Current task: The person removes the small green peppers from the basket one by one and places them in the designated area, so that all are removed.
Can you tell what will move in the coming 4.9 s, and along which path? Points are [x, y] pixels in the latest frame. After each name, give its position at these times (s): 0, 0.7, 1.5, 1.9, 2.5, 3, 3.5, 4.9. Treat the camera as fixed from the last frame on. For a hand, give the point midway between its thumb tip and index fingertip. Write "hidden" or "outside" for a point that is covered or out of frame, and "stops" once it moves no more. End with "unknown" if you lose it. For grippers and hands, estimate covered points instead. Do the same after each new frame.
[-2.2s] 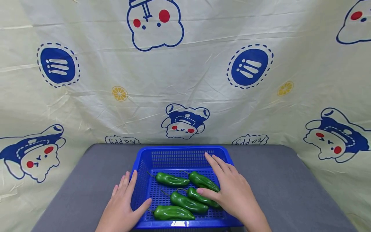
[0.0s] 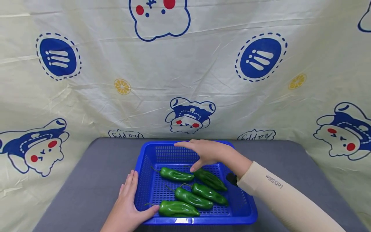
green pepper: [176, 175] [176, 175] [172, 176] [173, 171] [191, 155] [217, 152] [253, 153] [254, 168]
right hand: [189, 157] [180, 176] [178, 183] [177, 179] [189, 158] [215, 152] [250, 153] [251, 150]

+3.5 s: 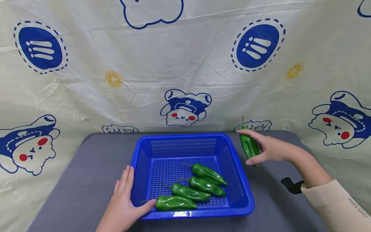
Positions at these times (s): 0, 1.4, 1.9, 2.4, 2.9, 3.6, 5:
green pepper: [250, 147] [250, 164] stops
green pepper: [209, 174] [209, 174] [209, 174] [209, 174] [208, 172] [207, 166] [256, 156]
right hand: [246, 145] [247, 143] [216, 150] [209, 166] [209, 176] [208, 169] [262, 153]

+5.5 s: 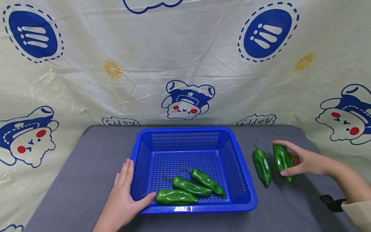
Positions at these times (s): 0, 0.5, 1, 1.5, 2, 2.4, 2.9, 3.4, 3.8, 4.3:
green pepper: [282, 161] [280, 170] [278, 172] [274, 170] stops
right hand: [281, 154] [279, 164] [279, 164] [275, 145] [241, 141] [219, 149] [209, 166] [205, 178] [207, 183] [209, 184]

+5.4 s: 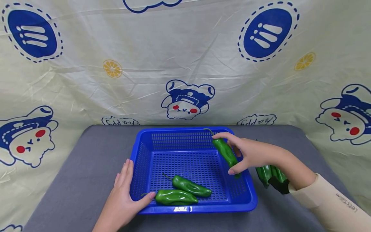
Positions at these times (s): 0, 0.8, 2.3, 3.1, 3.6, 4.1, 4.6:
green pepper: [227, 155] [267, 164] [274, 172] [266, 166] stops
right hand: [225, 153] [267, 156] [268, 154] [235, 139] [209, 152] [195, 171] [190, 182]

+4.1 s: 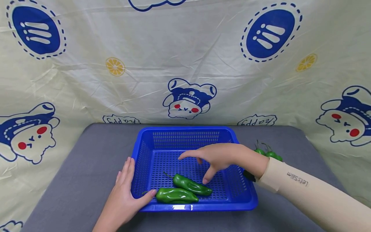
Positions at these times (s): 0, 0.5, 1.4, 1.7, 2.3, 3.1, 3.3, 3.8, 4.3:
green pepper: [192, 185] [192, 185] [188, 185] [188, 186] [192, 169] [234, 148] [245, 150] [269, 159] [267, 166]
right hand: [196, 169] [191, 181] [190, 189] [190, 189] [192, 169] [231, 144] [242, 143] [268, 154] [266, 162]

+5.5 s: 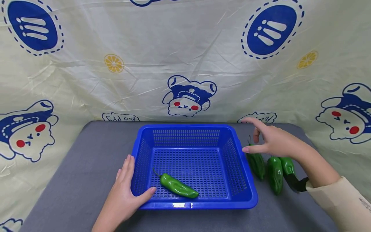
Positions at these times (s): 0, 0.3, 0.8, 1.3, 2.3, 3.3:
light green pepper: [178, 186] [178, 186] [178, 186] [178, 186] [177, 182] [233, 146]
right hand: [246, 136] [221, 138] [194, 150] [178, 183] [178, 182] [231, 143]

